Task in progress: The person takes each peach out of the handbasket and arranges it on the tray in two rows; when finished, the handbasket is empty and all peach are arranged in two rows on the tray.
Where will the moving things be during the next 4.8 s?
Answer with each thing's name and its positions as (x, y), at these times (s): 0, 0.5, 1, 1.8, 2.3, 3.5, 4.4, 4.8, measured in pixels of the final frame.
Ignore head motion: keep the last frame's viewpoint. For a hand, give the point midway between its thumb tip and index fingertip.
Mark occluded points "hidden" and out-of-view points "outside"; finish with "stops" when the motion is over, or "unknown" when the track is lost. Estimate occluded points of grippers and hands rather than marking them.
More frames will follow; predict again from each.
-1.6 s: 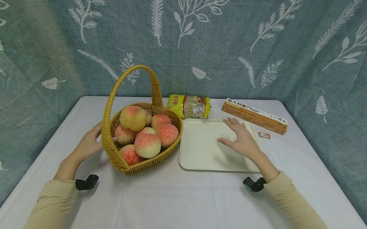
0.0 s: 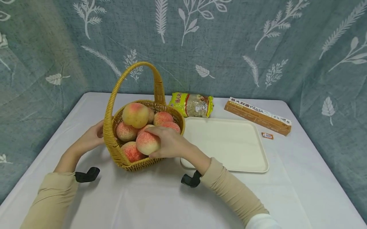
cream and pink peach: (148, 142) (148, 141) (159, 125) (191, 111) (197, 114) (193, 120) stops
right hand: (141, 142) (141, 141) (155, 123) (186, 110) (191, 113) (185, 117) (184, 118) (183, 111)

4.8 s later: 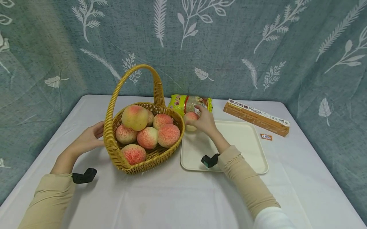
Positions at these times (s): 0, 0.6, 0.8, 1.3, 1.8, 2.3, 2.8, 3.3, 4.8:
yellow peach: (135, 118) (135, 118) (135, 118) (135, 118) (135, 118) (136, 119) (144, 111) (167, 107) (210, 115)
right hand: (182, 113) (166, 111) (159, 108) (140, 106) (131, 113) (130, 115) (140, 107) (162, 104) (206, 112)

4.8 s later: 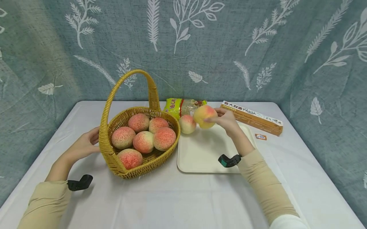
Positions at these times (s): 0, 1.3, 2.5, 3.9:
yellow peach: (205, 117) (208, 127) stops
right hand: (200, 114) (202, 124) (199, 123) (201, 125)

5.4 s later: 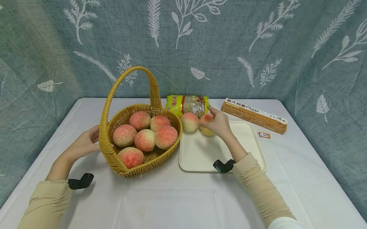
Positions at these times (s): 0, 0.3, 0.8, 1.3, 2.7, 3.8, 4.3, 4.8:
speckled pink peach: (166, 137) (166, 137) (166, 137) (165, 137) (166, 132) (190, 124) (207, 127) (218, 129)
right hand: (195, 114) (180, 118) (162, 128) (158, 133) (159, 130) (182, 122) (197, 126) (210, 127)

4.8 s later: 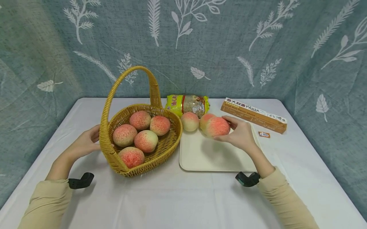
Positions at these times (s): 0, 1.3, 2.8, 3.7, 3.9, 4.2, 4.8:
speckled pink peach: (218, 128) (232, 129) (231, 126) (229, 122) stops
right hand: (210, 127) (224, 126) (224, 123) (224, 119) (223, 119) (221, 117) (221, 117)

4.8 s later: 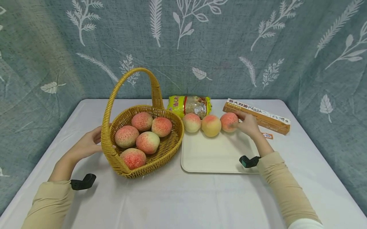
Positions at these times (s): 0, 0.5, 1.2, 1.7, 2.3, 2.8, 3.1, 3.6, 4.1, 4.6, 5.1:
speckled red peach: (133, 159) (133, 159) (133, 159) (133, 159) (133, 159) (133, 159) (132, 159) (131, 159) (133, 152) (145, 138) (161, 130)
right hand: (223, 117) (217, 113) (184, 122) (158, 132) (139, 145) (129, 152) (126, 153) (124, 155) (128, 149) (142, 134) (158, 128)

